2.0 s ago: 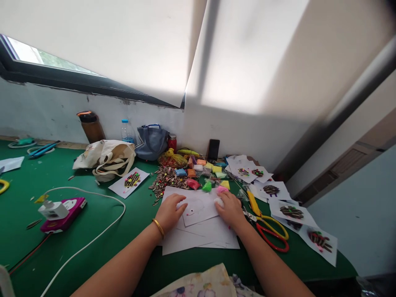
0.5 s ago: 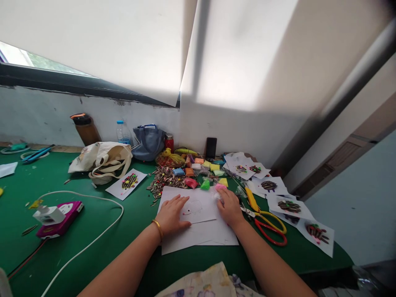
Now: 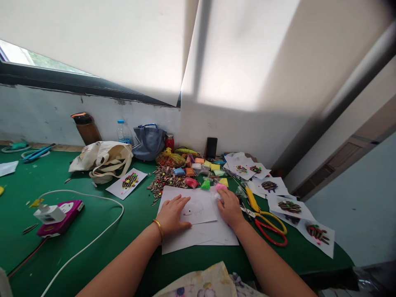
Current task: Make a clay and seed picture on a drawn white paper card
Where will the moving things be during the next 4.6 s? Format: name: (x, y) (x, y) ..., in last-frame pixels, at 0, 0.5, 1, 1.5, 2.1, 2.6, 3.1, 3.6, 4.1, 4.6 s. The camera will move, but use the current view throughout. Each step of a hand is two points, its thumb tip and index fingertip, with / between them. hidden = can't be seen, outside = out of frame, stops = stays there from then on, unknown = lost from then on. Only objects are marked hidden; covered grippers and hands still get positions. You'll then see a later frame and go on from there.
small plastic bag of brown clay: hidden hidden hidden hidden hidden hidden hidden hidden (218, 169) (196, 196)
right hand: (221, 200)/(218, 190) (220, 200)/(217, 190) (220, 200)/(218, 190) (220, 199)/(218, 190) (220, 199)/(218, 190) (222, 199)/(218, 191) (223, 197)/(219, 188) (214, 177)/(215, 177) (219, 169)/(216, 168) (202, 200)/(197, 199)

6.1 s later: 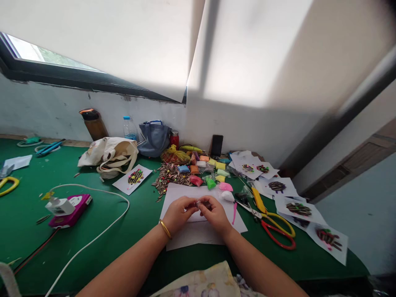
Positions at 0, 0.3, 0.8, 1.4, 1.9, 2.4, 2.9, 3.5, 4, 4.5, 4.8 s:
small white drawn paper card: (197, 215) (197, 215) (197, 215) (197, 215) (197, 215) (197, 215) (197, 215) (197, 215) (197, 215) (196, 207) (195, 207)
small plastic bag of brown clay: (198, 204) (198, 204) (197, 205) (198, 205) (198, 205) (199, 205) (212, 193) (217, 189) (213, 190) (215, 187) (215, 187)
left hand: (197, 208)/(199, 203) (196, 206)/(198, 205) (198, 208)/(199, 203) (197, 207)/(201, 203) (196, 206)/(197, 203) (195, 204)/(193, 206) (189, 197)/(190, 198) (190, 199)/(191, 195) (187, 195)/(190, 197) (188, 196)/(188, 193) (188, 196)/(186, 194)
right hand: (199, 205)/(199, 202) (199, 205)/(199, 202) (200, 206)/(200, 203) (200, 206)/(201, 203) (201, 204)/(203, 203) (200, 204)/(202, 203) (210, 196)/(212, 189) (216, 189)/(219, 189) (214, 192)/(213, 186) (206, 214)/(200, 207) (210, 203)/(205, 196)

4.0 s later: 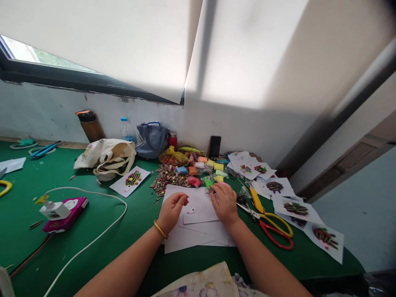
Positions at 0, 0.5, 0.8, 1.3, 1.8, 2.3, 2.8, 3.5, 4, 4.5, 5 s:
small piece of brown clay: (187, 200) (186, 197) (186, 197) (192, 205) hidden hidden hidden (203, 203) (205, 205) (204, 201) hidden
left hand: (185, 196)/(188, 198) (187, 198)/(186, 195) (187, 198)/(185, 196) (194, 205)/(193, 212) (195, 216)/(198, 208) (195, 223)/(196, 201) unknown
right hand: (212, 194)/(211, 187) (204, 215)/(199, 209) (209, 204)/(204, 197) (192, 209)/(190, 205) (205, 202)/(203, 201) (208, 207)/(204, 198) (202, 216)/(205, 199) (205, 201)/(204, 201) (210, 208)/(205, 205) (205, 200)/(204, 200) (207, 204)/(202, 200)

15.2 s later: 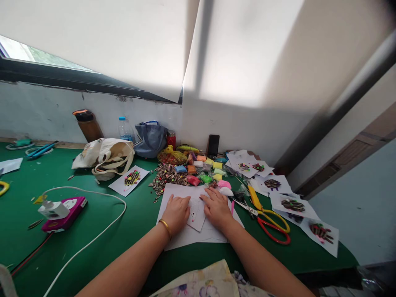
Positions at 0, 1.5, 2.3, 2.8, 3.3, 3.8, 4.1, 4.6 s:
pink plastic clay tool: (233, 208) (234, 205) (206, 198) (209, 196) (208, 197) (207, 198) (206, 201) (205, 202)
left hand: (188, 208)/(191, 200) (190, 208)/(194, 204) (190, 208)/(193, 205) (193, 209)/(195, 203) (201, 209)/(199, 198) stops
right hand: (207, 204)/(201, 195) (240, 212)/(234, 203) (202, 197)/(202, 197) (208, 197)/(205, 189) (209, 197)/(204, 195) (209, 199)/(205, 194) (208, 204)/(203, 199) (207, 205)/(202, 201)

